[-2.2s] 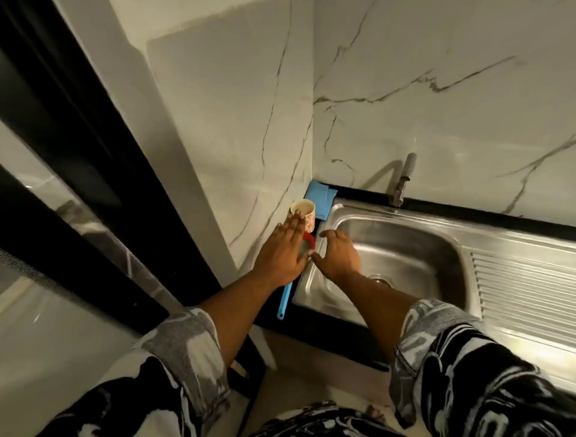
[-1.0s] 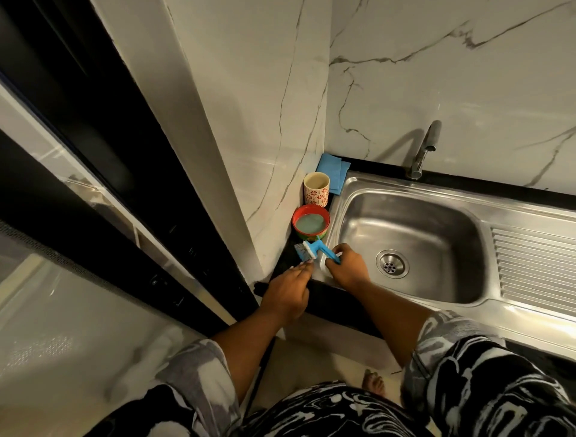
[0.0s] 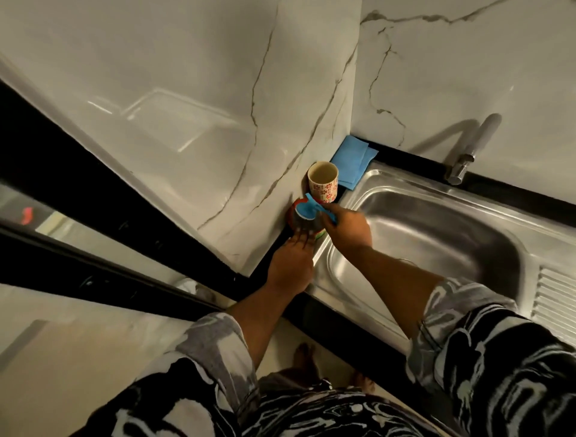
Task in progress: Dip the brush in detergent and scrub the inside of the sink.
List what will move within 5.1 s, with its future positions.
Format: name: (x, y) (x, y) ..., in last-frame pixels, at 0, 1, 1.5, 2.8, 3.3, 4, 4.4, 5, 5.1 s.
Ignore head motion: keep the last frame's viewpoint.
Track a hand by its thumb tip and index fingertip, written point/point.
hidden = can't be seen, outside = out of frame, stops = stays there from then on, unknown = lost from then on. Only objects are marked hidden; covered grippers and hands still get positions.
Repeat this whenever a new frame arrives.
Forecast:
blue dish brush: (314, 207) (306, 216) (319, 206) (380, 258) (376, 251) (367, 273) (360, 270) (369, 263) (375, 256)
left hand: (307, 266)/(309, 238) (310, 269)/(308, 241) (313, 267)/(308, 237) (352, 268)/(355, 234) stops
right hand: (323, 213)/(324, 202) (313, 220)/(314, 208) (328, 213)/(332, 204) (383, 264)/(389, 264) (376, 252)/(384, 261) (370, 275)/(379, 281) (361, 273)/(370, 279) (373, 268)/(381, 269) (379, 263)/(385, 262)

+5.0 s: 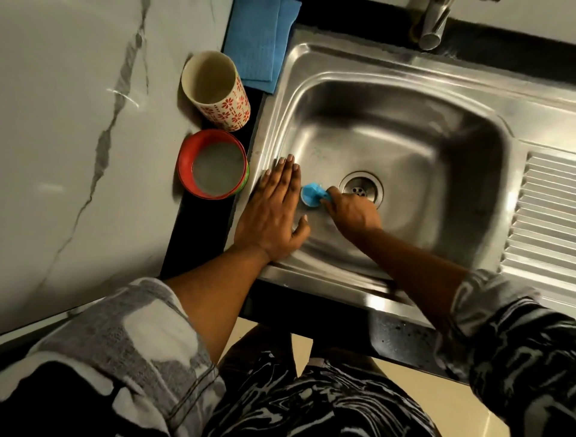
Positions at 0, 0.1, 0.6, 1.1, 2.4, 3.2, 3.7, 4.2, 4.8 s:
blue dish brush: (319, 195) (325, 182) (334, 163) (323, 180) (340, 168) (329, 191) (328, 173) (327, 156) (349, 140)
left hand: (304, 217)/(294, 164) (304, 217)/(294, 165) (303, 216)/(294, 164) (304, 217)/(294, 165) (303, 217)/(294, 166) (299, 215)/(279, 161) stops
right hand: (325, 199)/(334, 195) (331, 190)/(338, 184) (337, 170)/(349, 169) (327, 186)/(334, 184) (346, 176)/(353, 174) (338, 197)/(343, 192) (339, 178)/(344, 176) (336, 163)/(341, 159) (355, 152)/(360, 149)

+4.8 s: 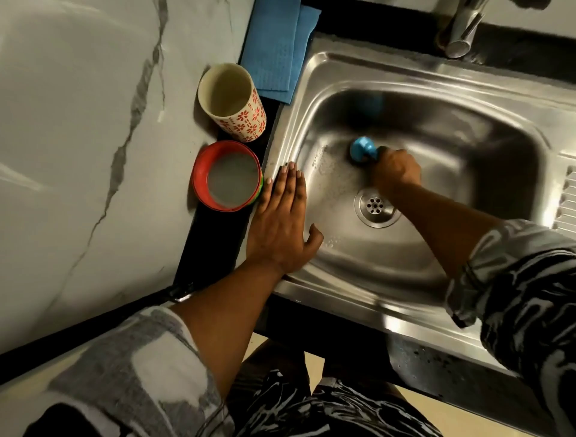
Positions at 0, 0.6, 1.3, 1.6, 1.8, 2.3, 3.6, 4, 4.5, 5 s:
blue dish brush: (368, 150) (333, 155) (328, 163) (315, 197) (351, 134) (341, 137) (325, 181) (317, 210) (352, 247) (345, 247)
right hand: (374, 162)/(379, 159) (334, 166)/(342, 164) (327, 174)/(337, 174) (322, 199)/(327, 194) (365, 145)/(367, 147) (347, 147)/(349, 146) (327, 186)/(336, 184) (313, 214)/(326, 215) (345, 256)/(363, 254) (343, 254)/(360, 249)

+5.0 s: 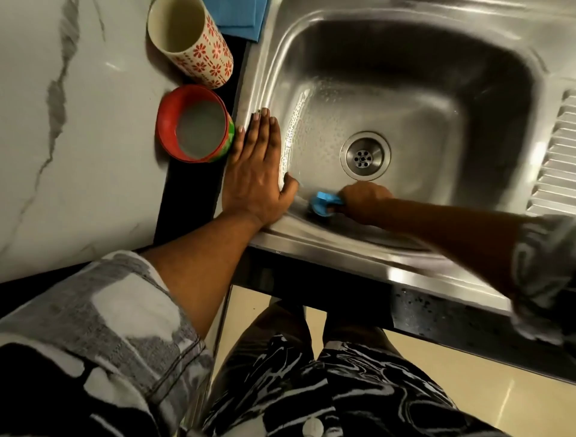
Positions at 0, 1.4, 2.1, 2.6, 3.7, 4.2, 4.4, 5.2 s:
blue dish brush: (331, 202) (330, 186) (322, 149) (321, 141) (326, 93) (338, 82) (359, 85) (299, 152)
right hand: (328, 208)/(347, 203) (341, 188)/(346, 189) (337, 155)/(340, 156) (331, 148)/(334, 150) (337, 103)/(342, 103) (350, 98)/(354, 99) (371, 102)/(377, 104) (305, 161)/(313, 163)

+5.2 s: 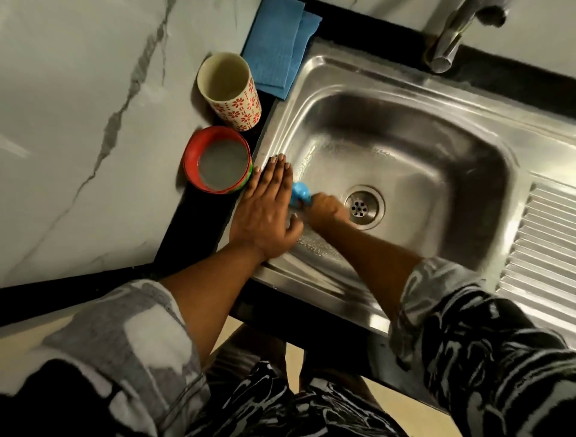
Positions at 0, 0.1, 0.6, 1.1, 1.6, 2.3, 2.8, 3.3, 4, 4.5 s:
blue dish brush: (303, 195) (299, 213) (323, 163) (213, 157) (219, 161) (246, 150) (398, 214) (400, 269) (390, 270) (392, 266)
left hand: (296, 216)/(285, 161) (299, 216)/(287, 161) (253, 250)/(233, 192) (225, 247)/(201, 194) (229, 247)/(201, 192) (232, 254)/(218, 201) (328, 258)/(316, 214) (345, 248)/(318, 207) (343, 246)/(323, 195) (342, 246)/(323, 195)
right hand: (307, 204)/(314, 207) (305, 224)/(310, 223) (312, 176)/(334, 161) (216, 168)/(212, 135) (232, 165)/(224, 138) (236, 162)/(254, 137) (388, 223)/(400, 208) (415, 273)/(417, 265) (397, 274)/(410, 266) (403, 270)/(413, 269)

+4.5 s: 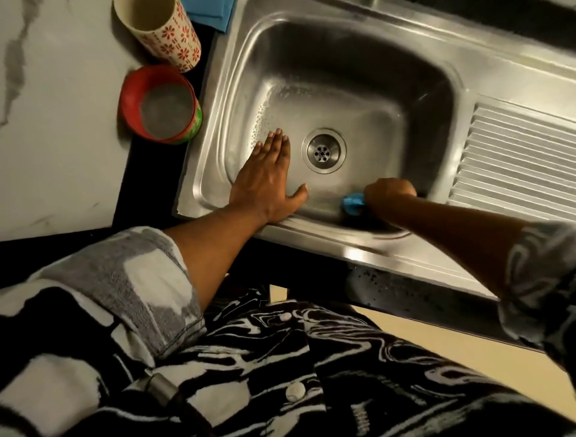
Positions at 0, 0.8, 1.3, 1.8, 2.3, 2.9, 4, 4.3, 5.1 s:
blue dish brush: (356, 203) (362, 147) (345, 146) (356, 177) (353, 182) (354, 173) (371, 177) (374, 176) (366, 199)
right hand: (366, 204)/(376, 203) (376, 156)/(382, 149) (353, 154)/(364, 148) (365, 180)/(372, 179) (359, 184)/(370, 181) (359, 180)/(371, 174) (383, 182)/(394, 170) (390, 179)/(401, 167) (377, 199)/(383, 191)

